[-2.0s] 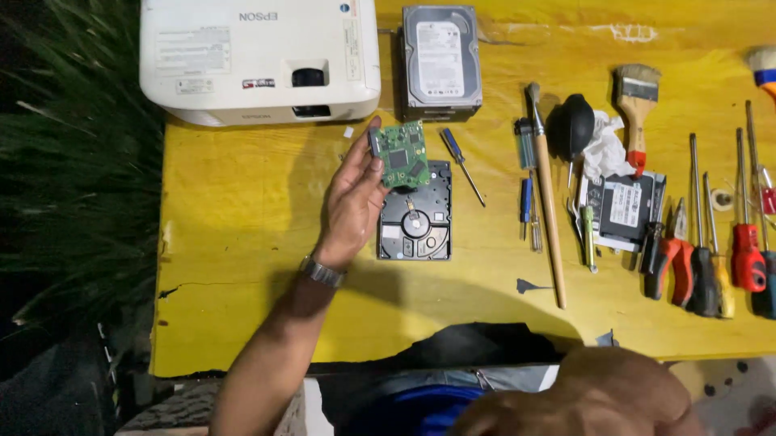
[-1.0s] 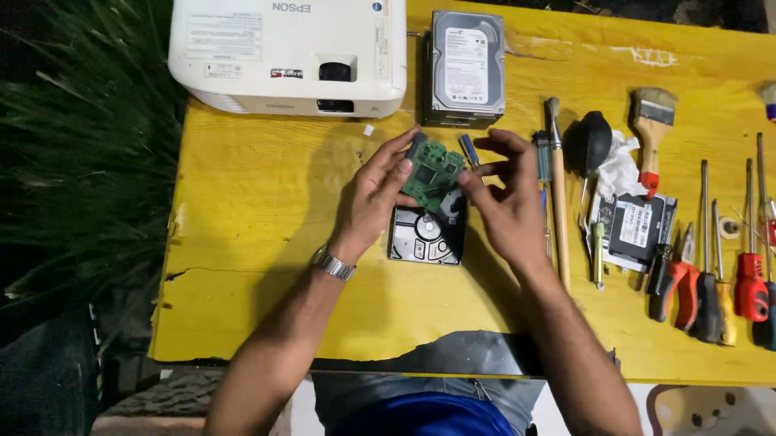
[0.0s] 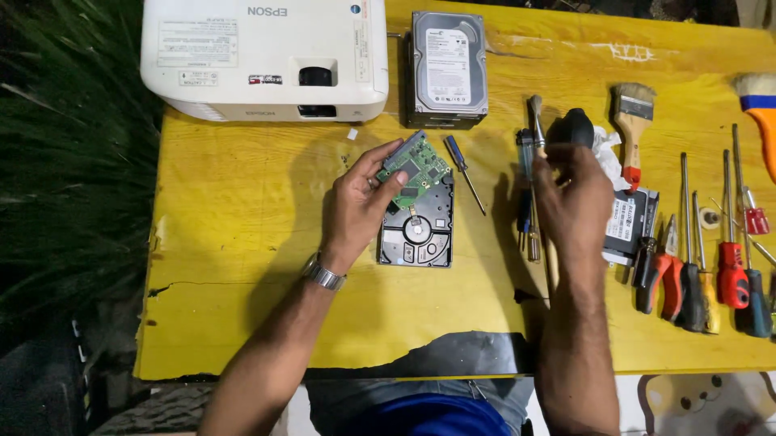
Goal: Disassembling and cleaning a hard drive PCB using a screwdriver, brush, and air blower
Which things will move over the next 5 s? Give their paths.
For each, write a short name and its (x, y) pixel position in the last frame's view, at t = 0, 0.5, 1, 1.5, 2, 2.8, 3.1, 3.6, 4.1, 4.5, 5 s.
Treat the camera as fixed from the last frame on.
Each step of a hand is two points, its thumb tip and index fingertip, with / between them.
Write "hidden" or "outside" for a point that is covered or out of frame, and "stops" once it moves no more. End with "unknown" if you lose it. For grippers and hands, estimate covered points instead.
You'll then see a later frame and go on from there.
green circuit board: (415, 170) (420, 170) (410, 164) (418, 166) (415, 163) (409, 164) (406, 165) (403, 163) (398, 158) (400, 155) (391, 149)
long wooden-handled brush: (543, 200) (551, 196) (640, 224) (552, 243) (571, 261) (571, 242) (571, 253) (560, 240) (574, 233) (573, 223) (570, 231)
left hand: (403, 174)/(399, 140) (399, 174)/(401, 138) (396, 181)/(387, 127) (390, 174)/(394, 141) (383, 174)/(389, 138) (381, 169)/(386, 132) (380, 169)/(384, 133) (380, 167)/(382, 129) (371, 162)/(370, 123) (373, 162)/(369, 122) (367, 157)/(361, 117)
right hand: (531, 160)/(545, 157) (548, 184)/(555, 179) (578, 199)/(621, 146) (508, 199)/(508, 184) (499, 211)/(487, 206) (513, 201)/(503, 217) (522, 197)/(509, 212) (539, 191)/(519, 190) (516, 204)/(507, 194) (505, 195)/(498, 187) (494, 202)/(485, 188)

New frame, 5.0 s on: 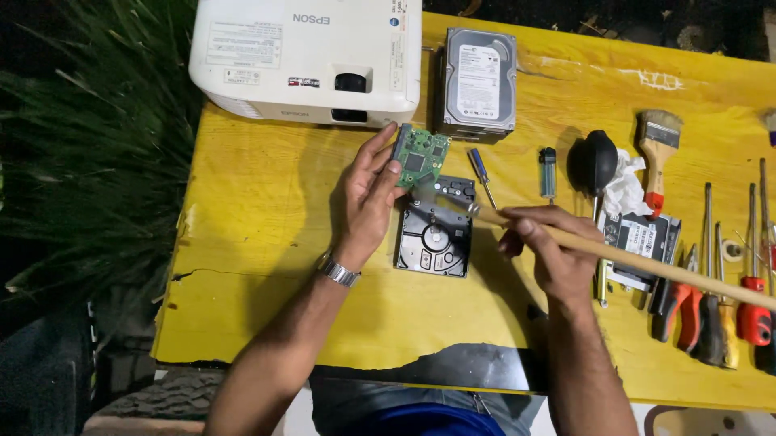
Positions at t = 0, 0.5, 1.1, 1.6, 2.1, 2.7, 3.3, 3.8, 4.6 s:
green circuit board: (420, 157) (413, 157) (422, 159) (422, 165) (384, 187) (391, 203) (389, 190) (426, 175) (422, 179)
long wooden-handled brush: (594, 248) (591, 264) (563, 282) (566, 247) (540, 258) (551, 249) (568, 262) (553, 284) (559, 180)
left hand: (397, 163)/(394, 125) (394, 161)/(385, 121) (396, 168)/(385, 127) (399, 168)/(398, 128) (355, 148)/(396, 131) (377, 168)/(408, 123) (377, 150)/(402, 161) (398, 164)/(410, 151) (390, 167)/(402, 155)
right hand: (517, 216)/(509, 201) (523, 220)/(515, 206) (481, 229)/(476, 217) (535, 200)/(535, 181) (487, 237)/(474, 225) (499, 221)/(480, 202) (526, 228)/(510, 211) (499, 226)/(487, 211) (523, 202)/(528, 225)

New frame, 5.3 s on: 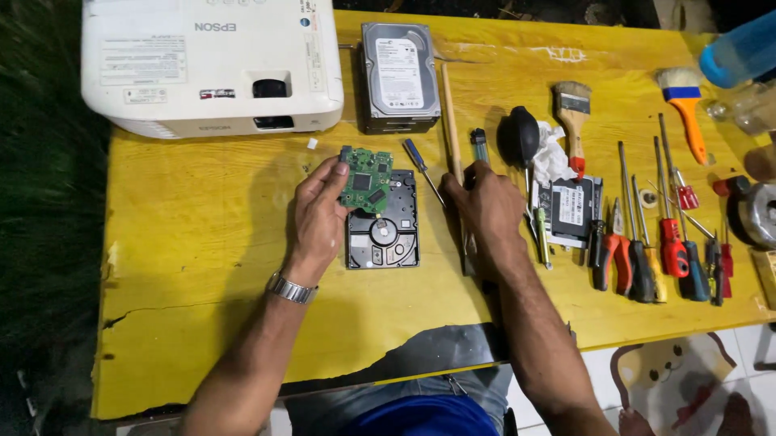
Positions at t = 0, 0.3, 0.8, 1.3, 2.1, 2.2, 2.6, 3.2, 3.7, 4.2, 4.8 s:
green circuit board: (365, 179) (367, 181) (388, 194) (399, 199) (405, 202) (405, 203) (404, 203) (406, 206) (428, 209) (432, 204) (434, 212)
long wooden-handled brush: (457, 170) (474, 159) stops
black rubber air blower: (518, 137) (518, 137) (546, 105) (471, 166) (457, 146) (454, 155) (447, 159) (459, 179) (491, 188) (496, 170) (488, 172)
left hand: (326, 170)/(341, 162) (340, 174)/(353, 167) (363, 181)/(377, 173) (375, 189)/(386, 177) (382, 195)/(389, 175) (381, 196)/(385, 173) (380, 195)/(389, 170) (380, 197)/(389, 179) (402, 202)/(412, 188) (408, 198)/(420, 180) (405, 206)/(416, 190)
right hand: (444, 178)/(468, 183) (487, 150)/(508, 149) (527, 130)/(581, 101) (491, 137)/(482, 134) (471, 111)/(474, 115) (463, 116)/(469, 128) (454, 121)/(457, 127) (461, 142)/(470, 152) (505, 149)/(506, 158) (513, 143)/(513, 148) (510, 147)/(510, 154)

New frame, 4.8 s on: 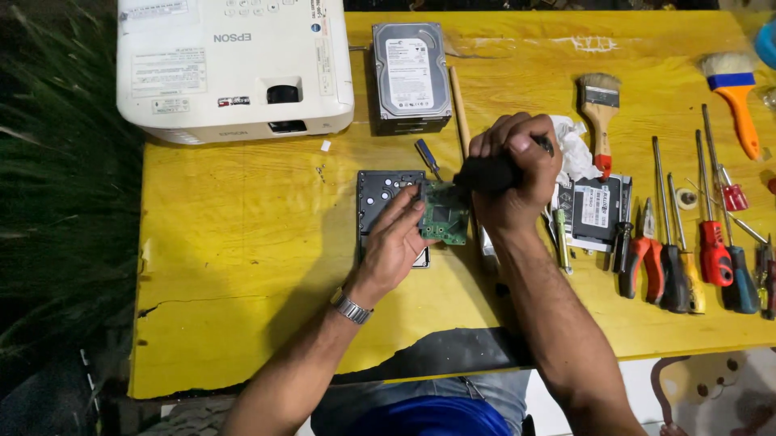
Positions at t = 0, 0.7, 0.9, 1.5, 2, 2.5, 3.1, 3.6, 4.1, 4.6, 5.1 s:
green circuit board: (443, 212) (427, 198) (426, 202) (417, 201) (374, 178) (388, 185) (418, 183) (418, 173) (426, 173) (435, 175) (450, 173)
long wooden-handled brush: (467, 151) (467, 151) (467, 151) (467, 151) (467, 151) (493, 153) (512, 157) stops
black rubber air blower: (491, 172) (542, 129) (554, 111) (538, 138) stops
small screwdriver with translucent blue handle: (432, 166) (432, 166) (432, 166) (432, 166) (432, 166) (473, 152) (492, 154) stops
teal lighter: hidden (497, 148) (497, 148) (497, 148) (497, 148) (501, 143) (519, 144) stops
left hand: (413, 206)/(425, 189) (393, 198)/(405, 182) (401, 198)/(406, 178) (387, 200)/(396, 182) (352, 176)/(362, 158) (363, 183)/(374, 169) (400, 181)/(402, 167) (397, 170)/(406, 154) (402, 176)/(411, 159) (412, 168)/(421, 147) (430, 177)/(429, 151)
right hand: (512, 146)/(514, 153) (562, 116)/(563, 98) (534, 125)/(571, 87) (528, 171)/(533, 143) (434, 199)/(430, 175) (474, 177)/(477, 175) (483, 187)/(488, 181) (466, 187)/(470, 177) (452, 183)/(456, 158) (449, 184)/(459, 143) (469, 181)/(478, 163)

